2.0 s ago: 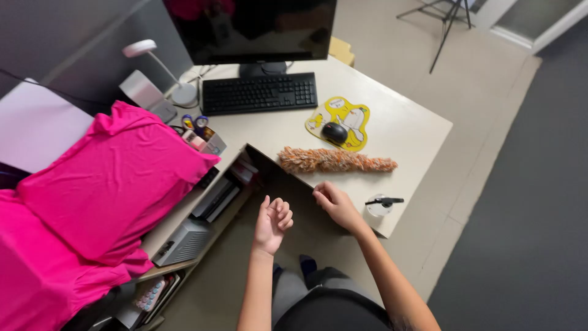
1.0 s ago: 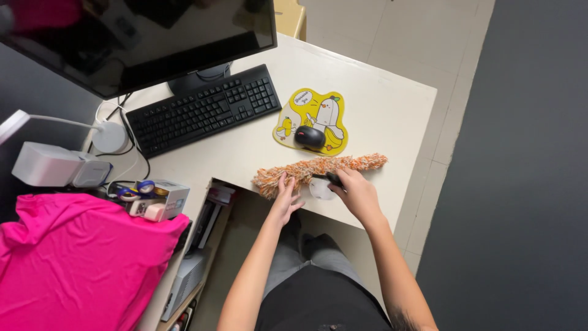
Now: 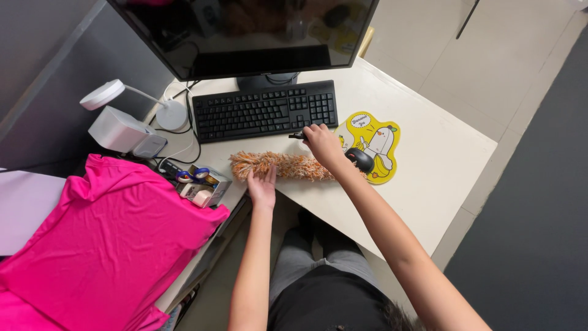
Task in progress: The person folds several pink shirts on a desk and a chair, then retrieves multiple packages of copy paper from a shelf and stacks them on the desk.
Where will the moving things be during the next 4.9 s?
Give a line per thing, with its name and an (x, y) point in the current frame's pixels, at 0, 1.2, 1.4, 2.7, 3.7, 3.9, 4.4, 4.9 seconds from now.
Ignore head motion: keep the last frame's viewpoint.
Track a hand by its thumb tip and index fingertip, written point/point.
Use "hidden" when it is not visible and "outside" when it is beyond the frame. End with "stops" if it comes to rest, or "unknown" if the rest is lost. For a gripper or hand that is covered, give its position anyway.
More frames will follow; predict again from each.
orange fluffy duster: (289, 166) (282, 174) (337, 127) (380, 133) stops
left hand: (250, 169)/(261, 164) (302, 194)/(305, 211) (334, 190)/(339, 201) (350, 195)/(356, 194) (318, 216)/(326, 211) (286, 235)/(293, 226) (198, 305)/(202, 293) (126, 303)/(109, 306)
right hand: (304, 142)/(308, 136) (344, 203)/(340, 192) (375, 189)/(378, 177) (386, 185)/(382, 160) (339, 234)/(331, 212) (308, 251)/(294, 232) (223, 292)/(202, 285) (147, 255)/(129, 233)

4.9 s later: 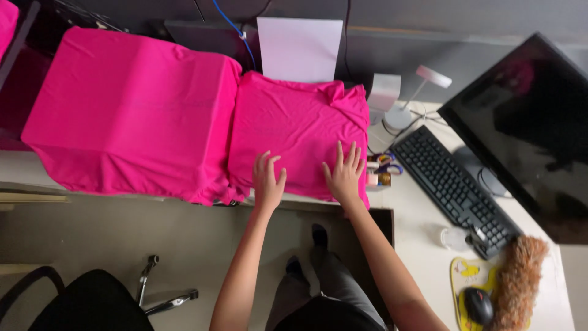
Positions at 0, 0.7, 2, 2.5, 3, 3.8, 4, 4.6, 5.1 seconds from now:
small pink cloth: (299, 136) (295, 133) (301, 147) (296, 150) (299, 146) (302, 147) (304, 155) (348, 156) (318, 166)
left hand: (284, 168)/(277, 157) (285, 144)/(280, 132) (284, 150)/(275, 137) (282, 163)/(279, 162) (299, 158)/(282, 139) (298, 161)/(287, 142) (309, 184)/(296, 168) (337, 185)/(344, 172) (288, 163)/(288, 156)
right hand: (323, 164)/(339, 143) (304, 149)/(301, 136) (302, 151)/(302, 128) (283, 146)/(276, 127) (281, 130)/(279, 106) (299, 122)/(290, 100) (299, 146)/(291, 125) (362, 147)/(368, 126) (331, 172)/(327, 156)

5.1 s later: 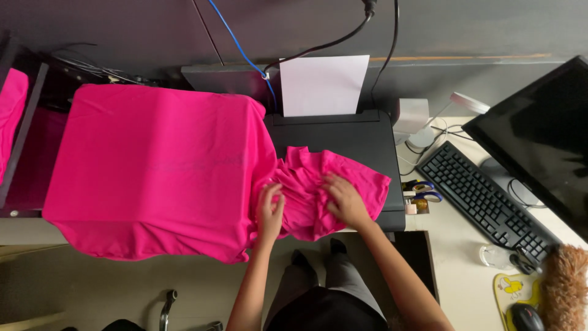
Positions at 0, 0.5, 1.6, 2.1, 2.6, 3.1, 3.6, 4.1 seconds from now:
small pink cloth: (317, 191) (312, 190) (298, 162) (340, 183) (356, 204) (279, 266) (246, 314) outside
left hand: (284, 196)/(284, 188) (301, 207)/(288, 190) (286, 178)/(268, 164) (329, 204)/(320, 183) (331, 243)/(331, 224) (298, 287)/(287, 262) (232, 319)/(220, 309) outside
right hand: (330, 203)/(324, 187) (298, 211)/(300, 187) (273, 160)/(271, 140) (335, 203)/(334, 184) (348, 229)/(349, 214) (284, 284)/(283, 266) (276, 302)/(280, 280) outside

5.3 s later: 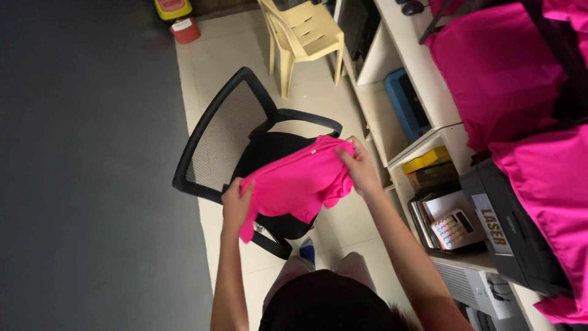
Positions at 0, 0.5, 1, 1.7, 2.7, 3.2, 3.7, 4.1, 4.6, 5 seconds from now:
small pink cloth: (296, 184) (267, 186) (242, 190) (244, 210) (258, 212) stops
medium pink cloth: (554, 198) (554, 198) (554, 198) (554, 198) (554, 198) (554, 198) outside outside outside outside
left hand: (256, 185)/(248, 184) (248, 171)/(247, 161) (223, 175)/(222, 165) (192, 220)/(183, 221) (314, 217)/(318, 212) (438, 286)/(446, 280) (574, 278)/outside outside outside (525, 226)/(572, 221)
right hand: (337, 149)/(342, 152) (277, 180)/(269, 171) (261, 210)/(253, 194) (261, 200)/(249, 183) (322, 219)/(327, 199) (485, 321)/(514, 312) (571, 286)/outside outside (583, 272)/outside (564, 313)/outside

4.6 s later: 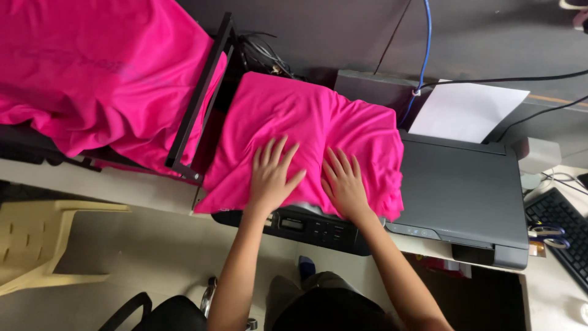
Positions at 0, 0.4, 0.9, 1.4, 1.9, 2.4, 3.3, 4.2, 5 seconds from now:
medium pink cloth: (308, 147) (304, 156) (301, 188) (320, 146) (324, 153) (359, 258) outside outside outside
left hand: (304, 170)/(295, 141) (263, 207)/(269, 180) (282, 257)/(274, 227) (273, 131)/(272, 106) (329, 153)/(323, 124) (326, 307)/(323, 292) outside outside outside
right hand: (322, 183)/(323, 159) (338, 231)/(331, 200) (343, 251)/(347, 238) (375, 130)/(373, 103) (356, 193)/(350, 188) (376, 220)/(351, 206) outside outside outside

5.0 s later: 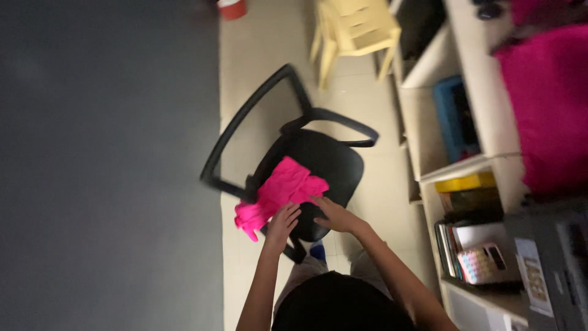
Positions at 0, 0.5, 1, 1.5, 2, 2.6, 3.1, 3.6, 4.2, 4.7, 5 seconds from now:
left hand: (284, 208)/(292, 202) (430, 231)/(436, 229) outside outside outside outside outside outside outside outside (565, 194)/outside
right hand: (316, 221)/(311, 195) (457, 256)/(464, 227) outside outside outside outside outside outside outside outside outside

